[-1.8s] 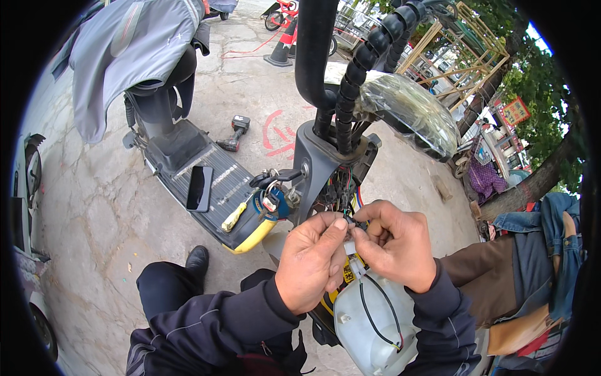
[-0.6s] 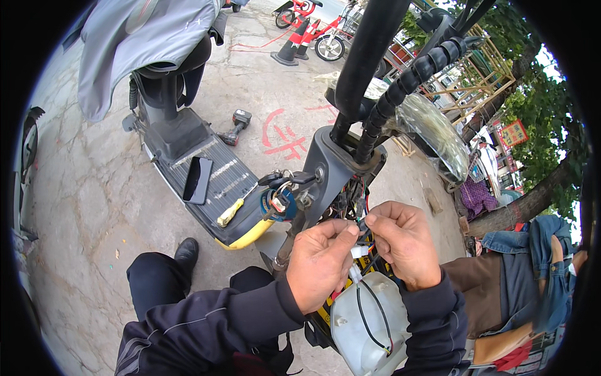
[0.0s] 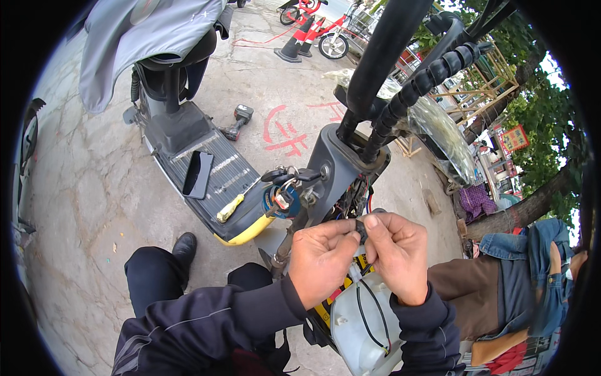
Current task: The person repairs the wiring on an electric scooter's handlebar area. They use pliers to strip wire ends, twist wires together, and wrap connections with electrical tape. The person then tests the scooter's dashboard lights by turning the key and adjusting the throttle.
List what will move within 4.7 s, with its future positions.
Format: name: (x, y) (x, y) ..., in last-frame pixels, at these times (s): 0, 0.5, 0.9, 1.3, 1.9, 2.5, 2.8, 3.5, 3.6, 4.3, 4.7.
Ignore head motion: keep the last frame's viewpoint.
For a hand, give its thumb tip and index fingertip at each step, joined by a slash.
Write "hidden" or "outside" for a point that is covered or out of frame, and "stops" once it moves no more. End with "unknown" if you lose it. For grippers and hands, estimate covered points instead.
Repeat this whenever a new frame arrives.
strip of black electrical tape: (362, 231) (365, 230) (354, 223) (365, 224) (366, 221) (361, 225) (355, 228) (354, 222) (355, 222) hidden hidden
left hand: (360, 231)/(366, 228) (355, 226)/(362, 234) (352, 229)/(361, 237) (356, 260)/(361, 229) (353, 245)/(362, 225) (347, 236)/(362, 223) (346, 228)/(365, 227) (351, 225)/(360, 229) (353, 225)/(361, 228) (356, 235)/(359, 228) (351, 224)/(357, 234)
right hand: (368, 221)/(357, 227) (377, 219)/(368, 220) (357, 220)/(358, 224) (365, 221)/(363, 225) (368, 226)/(363, 223) (366, 235)/(362, 222) (366, 236)/(359, 224) (360, 224)/(357, 224) (360, 223)/(357, 222) (357, 231)/(354, 227) (368, 223)/(365, 221)

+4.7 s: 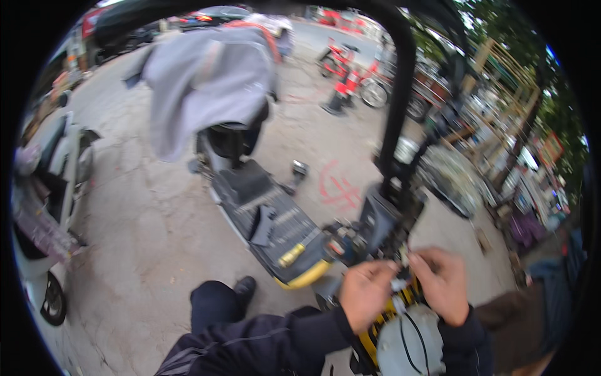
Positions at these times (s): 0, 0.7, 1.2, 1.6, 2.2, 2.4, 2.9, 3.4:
left hand: (393, 263)/(399, 272) (393, 267)/(404, 269) (391, 285)/(400, 269) (395, 280)/(406, 264) (398, 261)/(405, 266) (401, 262)/(402, 267) (397, 258)/(401, 260) (395, 262)/(400, 261)
right hand: (406, 261)/(404, 260) (398, 262)/(399, 262) (409, 260)/(411, 263) (409, 263)/(409, 263) (413, 266)/(406, 265) (409, 267)/(403, 265) (418, 269)/(413, 266) (425, 269)/(420, 266)

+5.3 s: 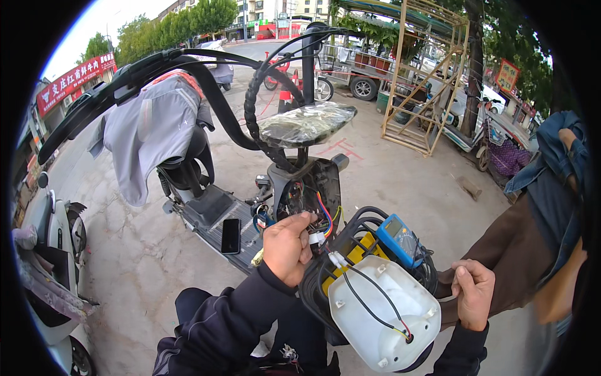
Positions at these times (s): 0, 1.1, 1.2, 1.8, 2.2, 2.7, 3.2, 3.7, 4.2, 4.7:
thin spliced wires: (313, 216) (299, 225) (299, 225) (299, 225) hidden hidden hidden hidden hidden hidden
black scooter handlebar: (249, 99) (249, 99) (249, 99) (249, 99) (249, 99) (249, 99) (249, 99) (237, 58) (202, 43) (189, 47)
left hand: (306, 214)/(316, 219) (290, 252)/(299, 248) (261, 259)/(267, 269) (203, 279)/(198, 285) (211, 293)/(205, 294) (200, 334)/(198, 332) (149, 353)/(152, 353) (110, 322)/(115, 326) (93, 262)/(96, 264) (87, 270)/(90, 273)
right hand: (459, 267)/(453, 269) (454, 269)/(447, 272) (455, 267)/(450, 273) (496, 258)/(495, 281) (330, 227)/(345, 263) (206, 272)/(217, 293) (121, 94)/(134, 147) (203, 126)/(185, 153) (186, 139)/(164, 162) (209, 154)/(200, 183)

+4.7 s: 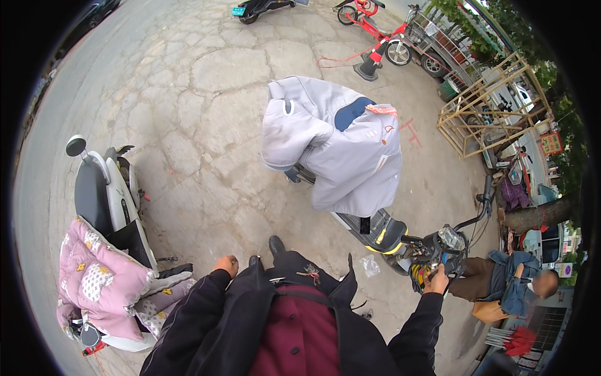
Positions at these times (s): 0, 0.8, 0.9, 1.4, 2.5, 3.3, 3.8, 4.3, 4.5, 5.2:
left hand: (235, 263)/(236, 263) (209, 273)/(208, 272) (209, 273)/(208, 272) (208, 273)/(207, 272) (247, 242)/(227, 251) outside outside outside outside outside
right hand: (443, 263)/(436, 267) (443, 257)/(434, 265) (442, 257)/(434, 264) (440, 257)/(434, 263) (393, 270)/(376, 273) (317, 288)/(318, 292) (311, 287)/(314, 289) stops

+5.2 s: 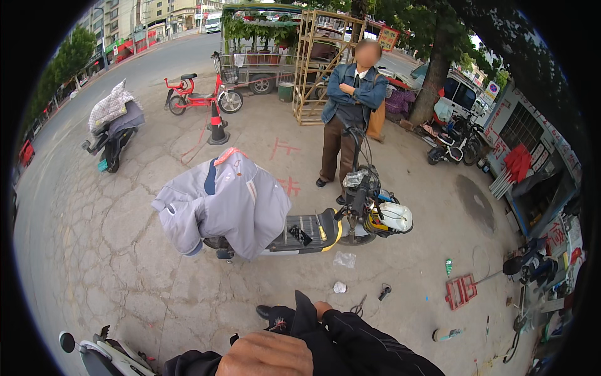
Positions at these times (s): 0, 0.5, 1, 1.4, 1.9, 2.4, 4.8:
left hand: outside outside outside (219, 355)/(216, 357) (233, 289)/(220, 309) (231, 278)/(214, 295) (246, 271)/(230, 287)
right hand: (308, 315)/(312, 314) (314, 311)/(319, 310) (315, 296)/(318, 300) (366, 208)/(353, 218) (364, 202)/(358, 209) (361, 203)/(361, 215) (360, 206)/(360, 214)

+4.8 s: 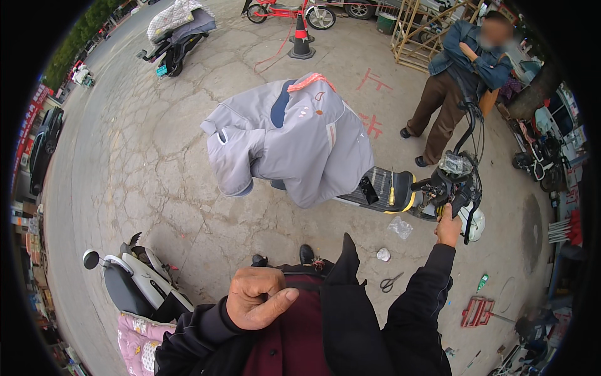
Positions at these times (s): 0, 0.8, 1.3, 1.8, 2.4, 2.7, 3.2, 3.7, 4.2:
black scooter handlebar: (465, 158) (465, 157) (482, 165) (485, 184) (475, 177) (468, 168) (486, 174) (450, 152) (370, 96)
left hand: (294, 292)/(267, 305) (292, 293)/(287, 278) (308, 287)/(267, 212) (319, 280)/(288, 282) (435, 254)/(430, 206) (430, 199)/(431, 171) (433, 208)/(440, 186) (422, 205)/(422, 188) (406, 213)/(391, 196)
right hand: (448, 204)/(444, 211) (446, 202)/(441, 214) (436, 200)/(435, 209) (435, 194)/(434, 203) (421, 187)/(422, 195) (414, 188)/(419, 193) (374, 264)/(379, 252) (385, 278)/(389, 278) (377, 281)/(377, 282)

